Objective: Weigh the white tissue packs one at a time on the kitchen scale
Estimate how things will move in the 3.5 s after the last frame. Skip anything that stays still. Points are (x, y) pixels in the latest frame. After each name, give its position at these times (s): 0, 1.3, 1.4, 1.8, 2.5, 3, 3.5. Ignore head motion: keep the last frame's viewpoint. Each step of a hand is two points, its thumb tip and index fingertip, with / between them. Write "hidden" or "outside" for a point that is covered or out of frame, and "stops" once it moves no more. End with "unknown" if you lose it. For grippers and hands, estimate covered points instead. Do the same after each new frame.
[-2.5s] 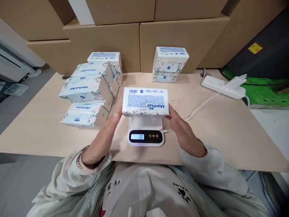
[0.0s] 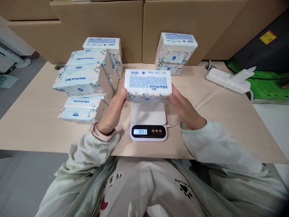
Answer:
white Manhua tissue pack: (148, 84) (138, 73) stops
white Manhua tissue pack: (177, 48) (183, 46) (169, 73) (150, 100) stops
left hand: (127, 87)/(140, 78) (157, 50)/(170, 42) (142, 86)/(151, 70) (117, 110)/(127, 98) (101, 109)/(115, 96) stops
right hand: (167, 94)/(158, 80) (215, 58)/(194, 46) (196, 91)/(184, 71) (179, 115)/(174, 100) (211, 110)/(194, 102) (210, 109)/(192, 103) (208, 108)/(191, 103)

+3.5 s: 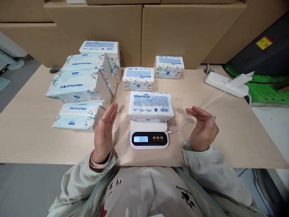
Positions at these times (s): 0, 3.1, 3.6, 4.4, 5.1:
white Manhua tissue pack: (169, 66) (150, 108) stops
left hand: (99, 117)/(114, 105) (121, 115)/(126, 100) (108, 114)/(120, 101) (111, 114)/(123, 103) (110, 113)/(123, 104)
right hand: (212, 116)/(193, 109) (173, 123)/(172, 107) (190, 115)/(181, 106) stops

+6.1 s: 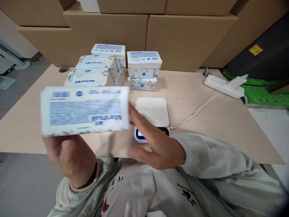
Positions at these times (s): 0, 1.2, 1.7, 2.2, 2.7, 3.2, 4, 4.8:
white Manhua tissue pack: (144, 64) (151, 66) (155, 105) (155, 103) (155, 103) (155, 103) (155, 103) (188, 81)
white Manhua tissue pack: (85, 110) (67, 101) stops
left hand: (73, 132)/(57, 115) (135, 81)/(143, 68) (133, 118)/(132, 102) (118, 112)/(124, 102) (119, 111)/(125, 102) (120, 111)/(127, 104) (127, 112)/(131, 105) (185, 75)/(182, 74)
right hand: (127, 160)/(127, 103) (176, 74)/(161, 66) (179, 114)/(173, 100) (201, 107)/(183, 102) (201, 108)/(180, 104) (201, 108)/(181, 104) (194, 109)/(178, 105) (187, 88)/(193, 85)

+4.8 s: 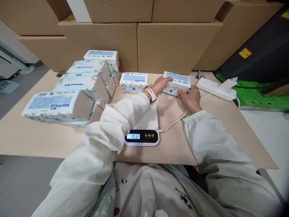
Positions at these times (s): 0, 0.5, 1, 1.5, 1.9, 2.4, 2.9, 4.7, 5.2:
white Manhua tissue pack: (134, 82) (136, 81) (141, 79) (142, 107) (142, 106) (142, 106) (142, 106) (173, 59) (157, 62)
white Manhua tissue pack: (176, 84) (152, 79) stops
right hand: (178, 91)/(185, 88) (156, 80)/(156, 82) (163, 90)/(152, 83) (163, 119)/(158, 105) (176, 115)/(167, 106) (175, 115)/(164, 108) (173, 117)/(162, 109) (183, 61)/(175, 65) unknown

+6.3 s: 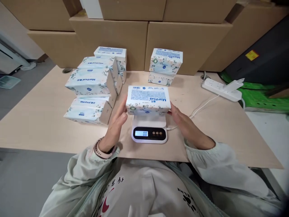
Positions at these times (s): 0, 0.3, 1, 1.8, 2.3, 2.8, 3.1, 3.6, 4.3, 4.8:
white Manhua tissue pack: (148, 100) (148, 102) (149, 101) (149, 101) (152, 98) (164, 84) stops
white Manhua tissue pack: (88, 110) (88, 110) (88, 110) (88, 110) (88, 110) (88, 110) (88, 110) (92, 113) (148, 99) (151, 103)
left hand: (127, 113)/(130, 93) (125, 111)/(128, 96) (117, 109)/(124, 97) (117, 109)/(125, 98) (133, 103)/(140, 95) (157, 78)/(156, 75) (114, 101)/(123, 98) (77, 116)/(84, 114) (128, 111)/(133, 99) (126, 110)/(127, 98)
right hand: (171, 112)/(162, 97) (176, 109)/(168, 98) (185, 107)/(172, 100) (179, 111)/(171, 98) (164, 115)/(163, 96) (170, 93)/(169, 87) (181, 94)/(176, 94) (116, 134)/(113, 121) (175, 116)/(171, 97) (184, 114)/(179, 103)

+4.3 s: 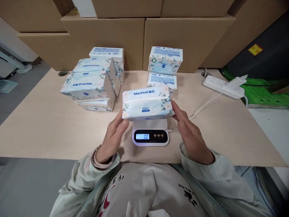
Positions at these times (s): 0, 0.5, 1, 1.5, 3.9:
white Manhua tissue pack: (87, 86) (87, 86) (87, 86) (87, 86) (147, 100)
left hand: (128, 117)/(132, 103) (126, 115)/(126, 102) (116, 115)/(120, 103) (117, 114)/(123, 106) unknown
right hand: (177, 121)/(172, 100) (186, 116)/(180, 104) (196, 112)/(186, 106) (195, 112)/(183, 108) (180, 115)/(163, 101)

